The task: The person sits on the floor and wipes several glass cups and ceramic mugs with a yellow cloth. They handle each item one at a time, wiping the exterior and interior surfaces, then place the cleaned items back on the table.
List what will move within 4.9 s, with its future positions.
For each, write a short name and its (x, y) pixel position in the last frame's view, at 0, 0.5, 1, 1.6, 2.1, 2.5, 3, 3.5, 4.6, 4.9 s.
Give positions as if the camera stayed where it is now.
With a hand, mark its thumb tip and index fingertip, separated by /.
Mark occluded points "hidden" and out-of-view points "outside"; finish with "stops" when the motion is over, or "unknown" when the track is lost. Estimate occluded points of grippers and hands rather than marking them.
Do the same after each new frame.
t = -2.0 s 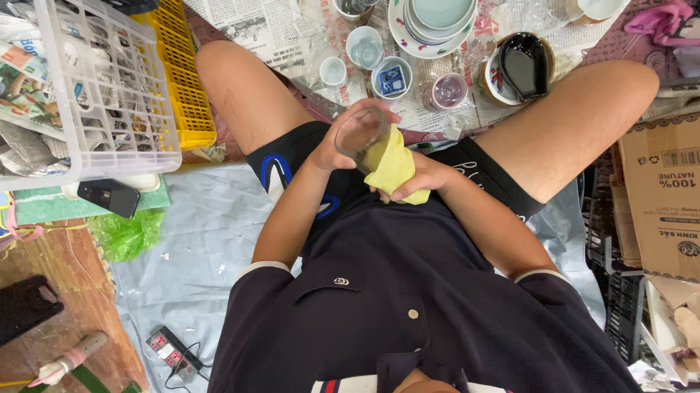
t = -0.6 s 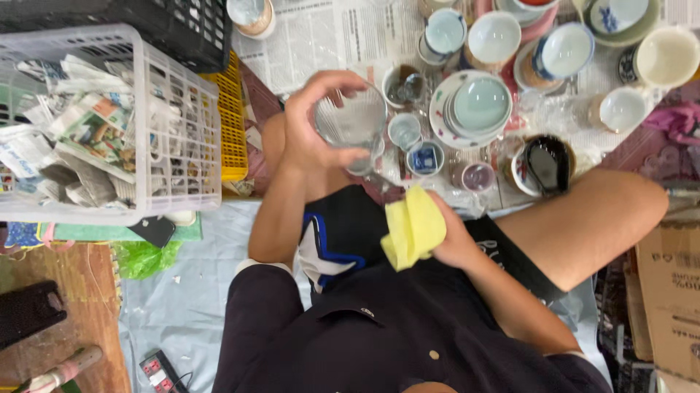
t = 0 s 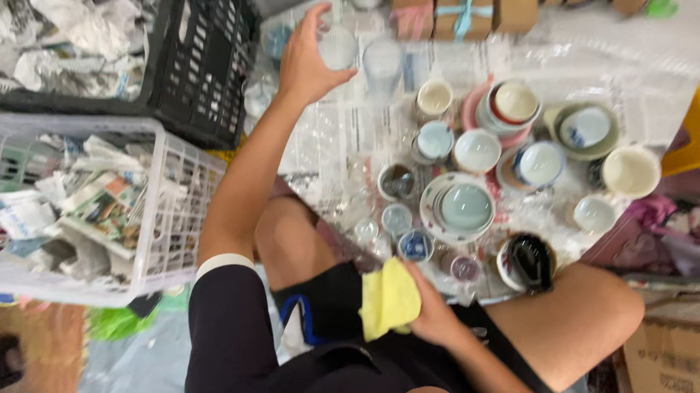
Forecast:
tall clear glass: (337, 50) (323, 1) (316, 3) (312, 7) (312, 7) hidden hidden hidden hidden hidden
tall clear glass: (382, 67) (382, 67) (382, 67) (382, 67) (375, 63) (324, 198) (389, 339) (386, 315) (388, 299) (388, 294)
yellow cloth: (388, 299) (384, 284) (382, 285) (383, 288) (384, 289) (407, 293) (423, 324) (424, 287) (374, 298) (398, 324)
left hand: (352, 71)/(325, 7) (345, 18)/outside (329, 22)/outside (351, 25)/outside (388, 86)/(368, 27) (306, 207)/(317, 140) (386, 355)/(416, 296) (383, 323)/(400, 276) (372, 261)/(383, 250) (396, 309)/(393, 265)
right hand: (392, 305)/(399, 259) (384, 293)/(388, 251) (381, 293)/(385, 254) (383, 298)/(387, 257) (386, 299)/(390, 256) (405, 306)/(415, 262) (418, 339)/(435, 300) (434, 298)/(438, 292) (388, 324)/(394, 297) (403, 322)/(413, 307)

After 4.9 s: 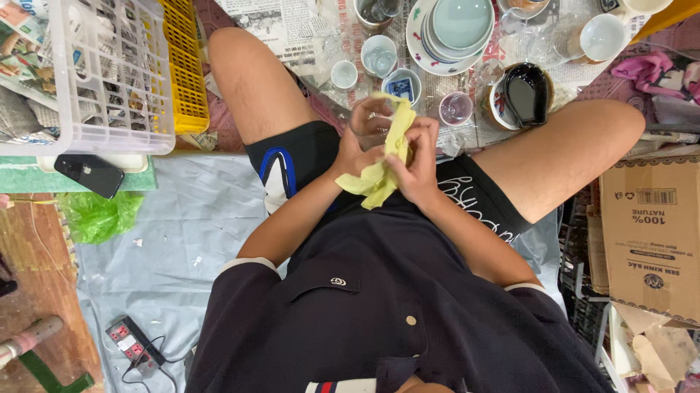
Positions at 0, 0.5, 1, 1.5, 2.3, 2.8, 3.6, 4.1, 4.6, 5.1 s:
tall clear glass: (373, 129) (400, 124) (399, 124) (370, 129) (373, 113) (408, 144) (384, 132) (381, 128) (378, 141) (379, 138)
yellow cloth: (385, 159) (381, 157) (380, 154) (365, 171) (376, 157) (420, 175) (400, 158) (401, 151) (399, 171) (396, 168)
left hand: (382, 145)/(377, 101) (329, 140)/(399, 111) (384, 162)/(401, 104) (377, 137)/(401, 93) (354, 125)/(360, 77) (382, 144)/(407, 105) (395, 149)/(387, 104) (393, 144)/(386, 102) (378, 164)/(395, 118) (380, 159)/(395, 118)
right hand: (390, 156)/(400, 140) (389, 176)/(392, 173) (390, 172)/(397, 171) (428, 130)/(441, 118) (389, 177)/(409, 132) (394, 191)/(391, 154) (390, 177)/(404, 128) (395, 172)/(411, 130) (393, 196)/(379, 152) (384, 189)/(381, 149)

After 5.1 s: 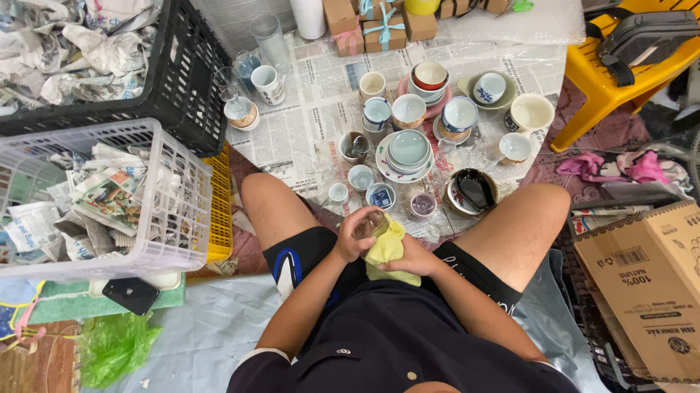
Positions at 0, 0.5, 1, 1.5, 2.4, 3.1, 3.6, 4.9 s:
yellow cloth: (388, 250) (389, 239) (387, 248) (389, 248) (380, 236) (388, 252) (381, 252) (384, 242)
left hand: (372, 241)/(379, 211) (382, 234)/(374, 202) (377, 246)/(379, 209) (374, 244)/(381, 212) (355, 222)/(353, 196) (344, 235)/(357, 203) (351, 226)/(365, 201) (366, 232)/(365, 192)
right hand: (381, 268)/(374, 237) (379, 253)/(391, 221) (379, 262)/(385, 220) (381, 266)/(374, 237) (378, 252)/(387, 216) (385, 269)/(376, 241) (376, 269)/(371, 245) (376, 257)/(378, 219)

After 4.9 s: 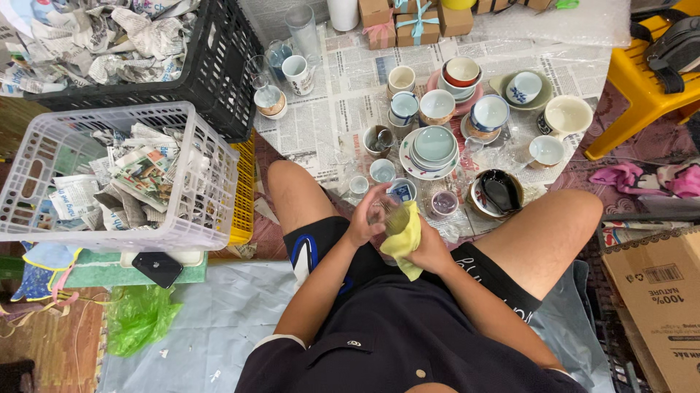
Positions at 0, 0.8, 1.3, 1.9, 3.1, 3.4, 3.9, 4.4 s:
tall clear glass: (389, 223) (386, 220) (387, 219) (398, 250) (402, 247) (404, 244) (400, 238) (406, 242)
yellow cloth: (404, 238) (401, 245) (403, 242) (404, 268) (406, 271) (404, 269) (406, 262) (413, 263)
left hand: (387, 226)/(389, 187) (382, 231)/(395, 202) (385, 231)/(392, 202) (379, 267)/(418, 224) (400, 265)/(420, 225) (405, 257)/(420, 221) (403, 253)/(413, 213) (409, 254)/(422, 217)
right hand: (395, 252)/(400, 214) (393, 259)/(390, 237) (391, 254)/(398, 228) (418, 271)/(390, 239) (413, 285)/(404, 235) (416, 281)/(408, 237) (407, 276)/(402, 243) (413, 280)/(407, 247)

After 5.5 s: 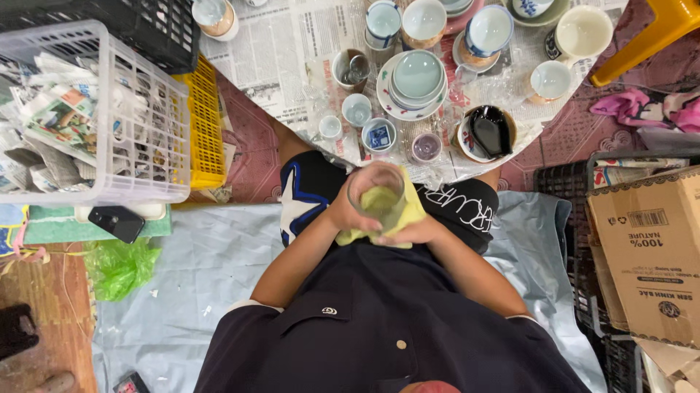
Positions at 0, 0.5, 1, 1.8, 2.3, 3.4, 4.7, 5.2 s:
tall clear glass: (377, 199) (391, 195) (379, 181) (385, 211) (384, 186) (382, 193) (377, 183) (376, 187)
yellow cloth: (394, 213) (400, 202) (393, 199) (407, 222) (393, 195) stops
left hand: (379, 228)/(398, 172) (389, 234)/(403, 164) (391, 218)/(390, 152) (373, 248)/(411, 179) (402, 224)/(392, 158) (406, 225)/(388, 161) (403, 207)/(384, 150) (400, 207)/(382, 153)
right hand: (381, 243)/(372, 205) (386, 231)/(389, 176) (377, 226)/(380, 179) (399, 249)/(385, 180) (374, 221)/(382, 174) stops

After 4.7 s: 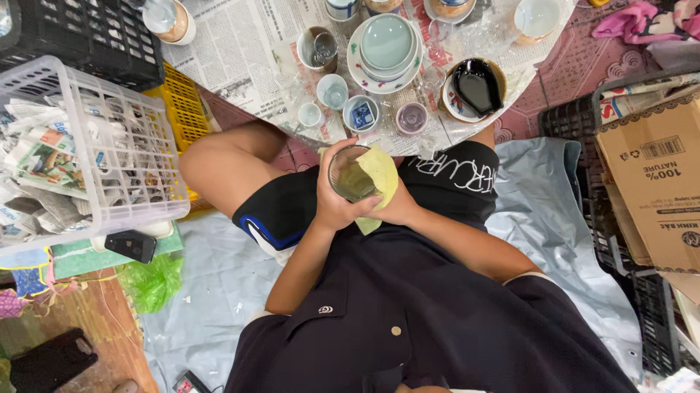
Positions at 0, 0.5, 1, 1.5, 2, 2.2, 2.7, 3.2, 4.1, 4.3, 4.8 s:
tall clear glass: (354, 175) (354, 179) (354, 201) (356, 191) (364, 184) (363, 184) (368, 206) (370, 196) (361, 203) (362, 200) (370, 224)
yellow cloth: (376, 181) (376, 185) (378, 211) (376, 203) (376, 187) (375, 187) (386, 211) (384, 183) (372, 207) (372, 193) (383, 220)
left hand: (380, 200)/(352, 142) (378, 199)/(351, 145) (362, 237)/(358, 162) (367, 220)/(361, 155) (385, 208)/(357, 147) (384, 212)/(358, 150) (370, 246)/(380, 176) (391, 223)/(364, 166) (364, 237)/(377, 177) (372, 229)/(376, 186) (384, 247)/(381, 203)
right hand: (356, 210)/(361, 161) (356, 213)/(362, 162) (369, 238)/(347, 185) (359, 233)/(349, 175) (358, 208)/(360, 164) (358, 211)/(359, 166) (376, 242)/(353, 191) (364, 204)/(364, 166) (388, 234)/(369, 201) (394, 214)/(381, 199) (394, 241)/(392, 227)

